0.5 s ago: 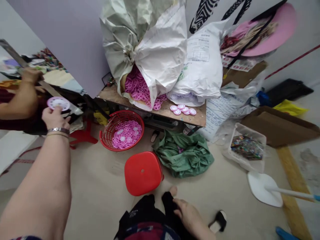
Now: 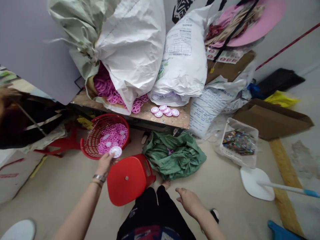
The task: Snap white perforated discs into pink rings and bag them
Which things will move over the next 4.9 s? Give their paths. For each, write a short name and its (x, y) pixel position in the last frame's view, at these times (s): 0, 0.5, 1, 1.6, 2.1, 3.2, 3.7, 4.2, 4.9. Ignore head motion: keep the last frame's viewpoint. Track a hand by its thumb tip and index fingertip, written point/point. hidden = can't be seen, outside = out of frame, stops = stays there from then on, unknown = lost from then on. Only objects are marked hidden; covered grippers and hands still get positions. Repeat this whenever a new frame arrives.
assembled pink and white wheel: (115, 152) (157, 144) (159, 122) (160, 114) stops
green woven sack: (174, 155) (174, 155) (174, 155) (174, 155) (173, 151) (165, 147) stops
left hand: (117, 152)/(116, 153) (161, 143)/(158, 142) (163, 122)/(162, 117) (159, 109)/(159, 106) (161, 113)/(162, 106) (159, 109)/(159, 106) (157, 109)/(157, 105) (143, 115)/(145, 109) (140, 113)/(140, 105)

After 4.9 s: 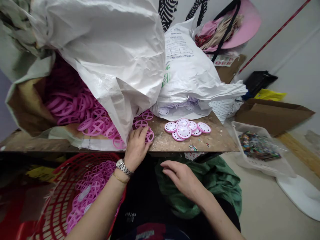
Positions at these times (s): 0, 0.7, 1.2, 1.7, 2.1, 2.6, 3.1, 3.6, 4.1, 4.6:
pink spoked ring: (147, 135) (152, 132) (148, 127) (150, 128) (151, 128) (152, 129) (150, 127) (156, 128) (157, 133) (158, 131)
white perforated disc: hidden hidden hidden hidden hidden (163, 109) (158, 123) (155, 130) (156, 136) (157, 133)
left hand: (151, 140)/(149, 126) (152, 137)/(151, 123) (149, 125)/(146, 121) (150, 127)/(148, 122) (152, 128)/(150, 122) (154, 128)/(151, 122) (154, 129)/(153, 122) (156, 133)/(157, 126) (157, 134)/(159, 136) (160, 137)/(161, 129)
right hand: (165, 169)/(160, 166) (155, 129)/(151, 124) (165, 113)/(166, 114) (160, 110)/(166, 109) (165, 108)/(171, 109) (164, 110)/(167, 110) (163, 122)/(168, 122) (159, 130)/(159, 127) (159, 134)/(160, 137) (162, 136)/(160, 133)

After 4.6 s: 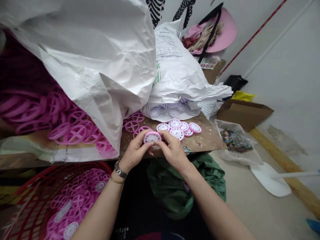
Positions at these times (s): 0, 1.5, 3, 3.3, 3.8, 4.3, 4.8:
pink spoked ring: (152, 136) (167, 136) stops
white perforated disc: (152, 139) (167, 135) stops
pink spoked ring: (142, 132) (145, 130) (154, 142) (154, 142) (156, 140) (160, 130) (153, 131)
white perforated disc: hidden (179, 109) (154, 145) (154, 146) (155, 142) (160, 129) (153, 131)
left hand: (154, 142)/(154, 132) (151, 133)/(144, 120) (152, 140)/(156, 143) (153, 141)/(156, 144) (156, 146)/(155, 136) (147, 139)/(141, 132) (148, 139)/(144, 129)
right hand: (156, 141)/(154, 137) (179, 110)/(178, 112) (156, 144)/(156, 145) (156, 142)/(154, 143) (157, 136)/(155, 136) (164, 123)/(166, 124) (153, 112)/(158, 111)

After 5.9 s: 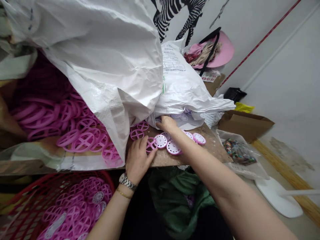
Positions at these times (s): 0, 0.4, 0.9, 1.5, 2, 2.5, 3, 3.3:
pink spoked ring: (151, 145) (151, 145) (152, 145) (150, 145) (153, 146) (166, 155) (171, 177) (179, 182)
white perforated disc: hidden (160, 122) (159, 122) (165, 123) (161, 144) (165, 157) (169, 180) (176, 181)
left hand: (155, 148)/(148, 136) (155, 149)/(148, 135) (156, 149)/(149, 135) (155, 150)/(144, 133) (149, 143)/(153, 138) (161, 156)/(166, 152) (169, 177)/(171, 173) (179, 187)/(178, 173)
right hand: (156, 123)/(160, 119) (161, 125)/(162, 123) (156, 126)/(159, 118) (165, 121)/(166, 124) (163, 143)/(162, 141) (164, 157)/(167, 153) (172, 177)/(170, 177) (180, 182)/(178, 179)

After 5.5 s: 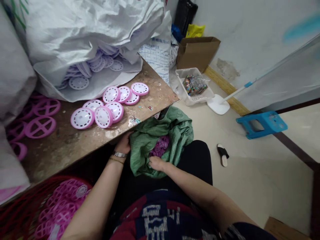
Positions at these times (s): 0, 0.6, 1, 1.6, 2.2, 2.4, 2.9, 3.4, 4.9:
green woven sack: (160, 142) (153, 153) (151, 147) (154, 150) (156, 157) (158, 167) (138, 222) stops
bunch of pink and white wheels: (119, 97) (119, 97) (119, 97) (119, 97) (119, 97) (119, 97) (114, 101) (116, 109) (153, 151)

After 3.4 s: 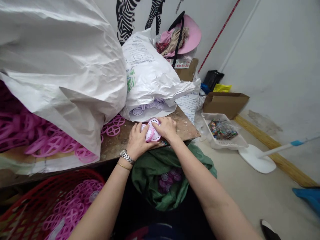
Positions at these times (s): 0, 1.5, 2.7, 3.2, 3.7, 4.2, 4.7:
green woven sack: (167, 179) (167, 179) (181, 187) (178, 183) (177, 181) (177, 179) (176, 178)
bunch of pink and white wheels: (152, 131) (169, 181) stops
left hand: (158, 143)/(149, 125) (124, 135)/(121, 125) (135, 136)/(131, 130) (134, 135)/(128, 125) (132, 136)/(128, 128) (129, 137)/(126, 126) (129, 138)/(120, 126)
right hand: (153, 123)/(156, 121) (173, 178)/(168, 178) (173, 205)/(169, 201) (173, 207)/(169, 203) (174, 209)/(170, 204) unknown

